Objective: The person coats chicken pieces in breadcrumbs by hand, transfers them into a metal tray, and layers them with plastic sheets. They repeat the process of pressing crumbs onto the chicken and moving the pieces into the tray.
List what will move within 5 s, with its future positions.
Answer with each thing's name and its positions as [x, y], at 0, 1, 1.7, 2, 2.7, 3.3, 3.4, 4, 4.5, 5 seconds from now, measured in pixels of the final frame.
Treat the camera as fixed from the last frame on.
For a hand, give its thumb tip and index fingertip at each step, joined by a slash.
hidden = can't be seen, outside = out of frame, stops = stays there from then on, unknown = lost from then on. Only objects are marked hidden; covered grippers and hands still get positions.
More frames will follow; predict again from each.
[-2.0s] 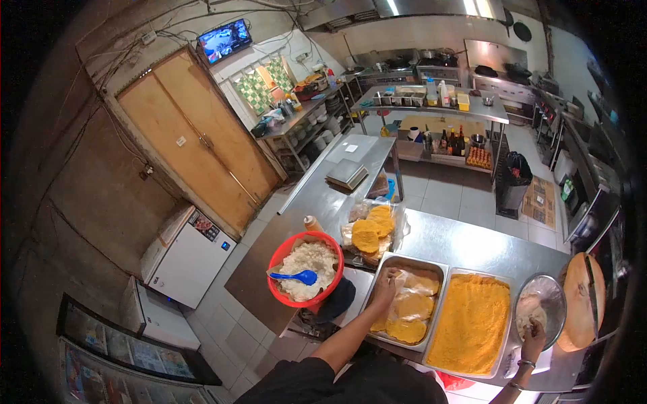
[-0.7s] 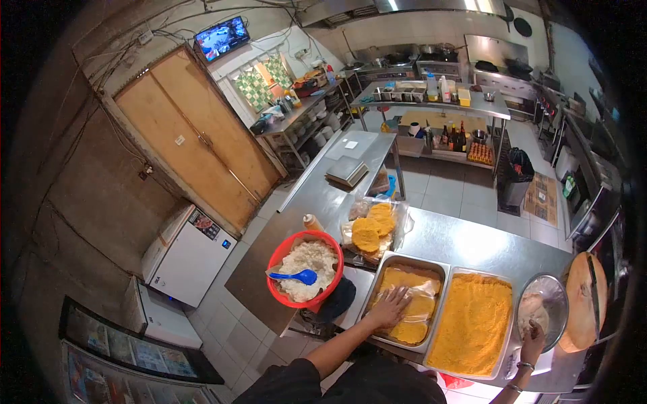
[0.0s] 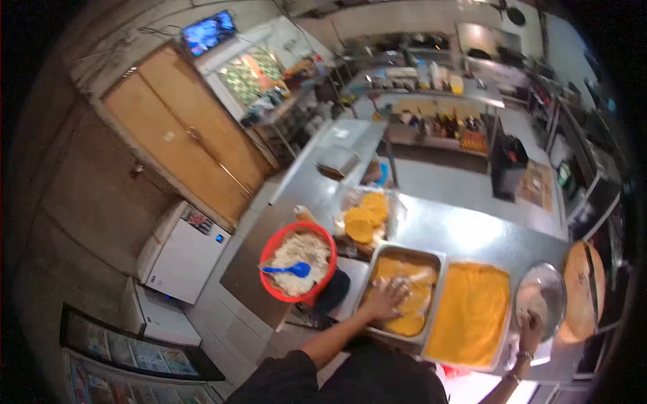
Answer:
left hand: [403, 312]/[408, 287] [412, 308]/[412, 276] [414, 311]/[419, 283] [413, 299]/[411, 270] [403, 298]/[404, 279] [400, 284]/[403, 281] [404, 280]/[403, 272] [410, 306]/[416, 287] unknown

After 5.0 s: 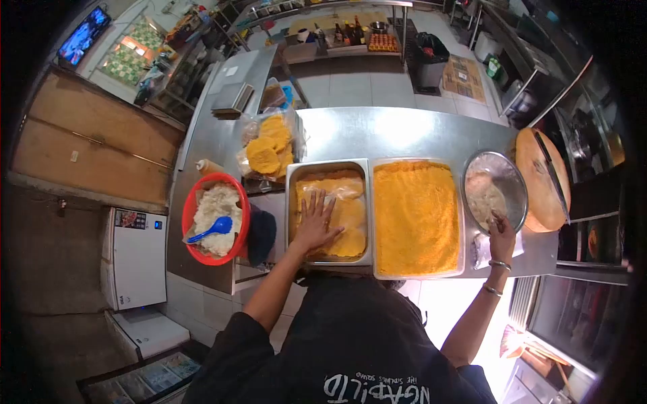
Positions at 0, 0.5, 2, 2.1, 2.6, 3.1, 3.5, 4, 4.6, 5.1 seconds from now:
left hand: [343, 227]/[333, 194] [339, 222]/[329, 192] [346, 210]/[327, 177] [345, 218]/[328, 178] [341, 199]/[333, 179] [343, 213]/[332, 183] [350, 227]/[351, 199] [355, 219]/[345, 191] [420, 199]/[421, 180] [433, 208]/[429, 202]
right hand: [490, 220]/[493, 211] [489, 221]/[492, 212] [489, 221]/[492, 210] [490, 224]/[493, 213] [491, 224]/[494, 212] [494, 228]/[496, 218] [495, 232]/[498, 221] [492, 228]/[497, 220] [495, 244]/[500, 235] [493, 265]/[499, 256]

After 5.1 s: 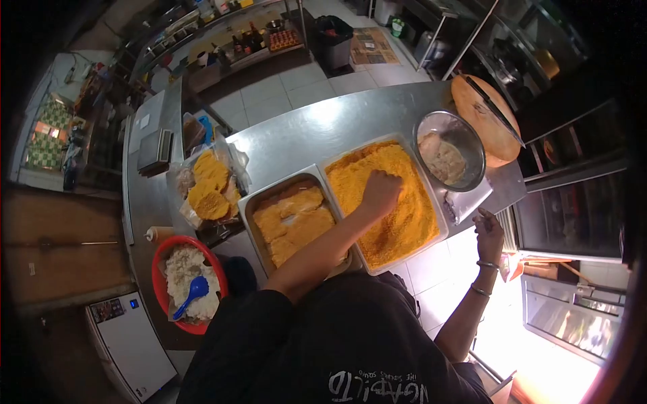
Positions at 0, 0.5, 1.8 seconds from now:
left hand: [399, 189]/[394, 185] [389, 195]/[380, 189] [285, 346]/[281, 338]
right hand: [477, 219]/[479, 208] [471, 214]/[473, 204] [351, 320]/[350, 312]

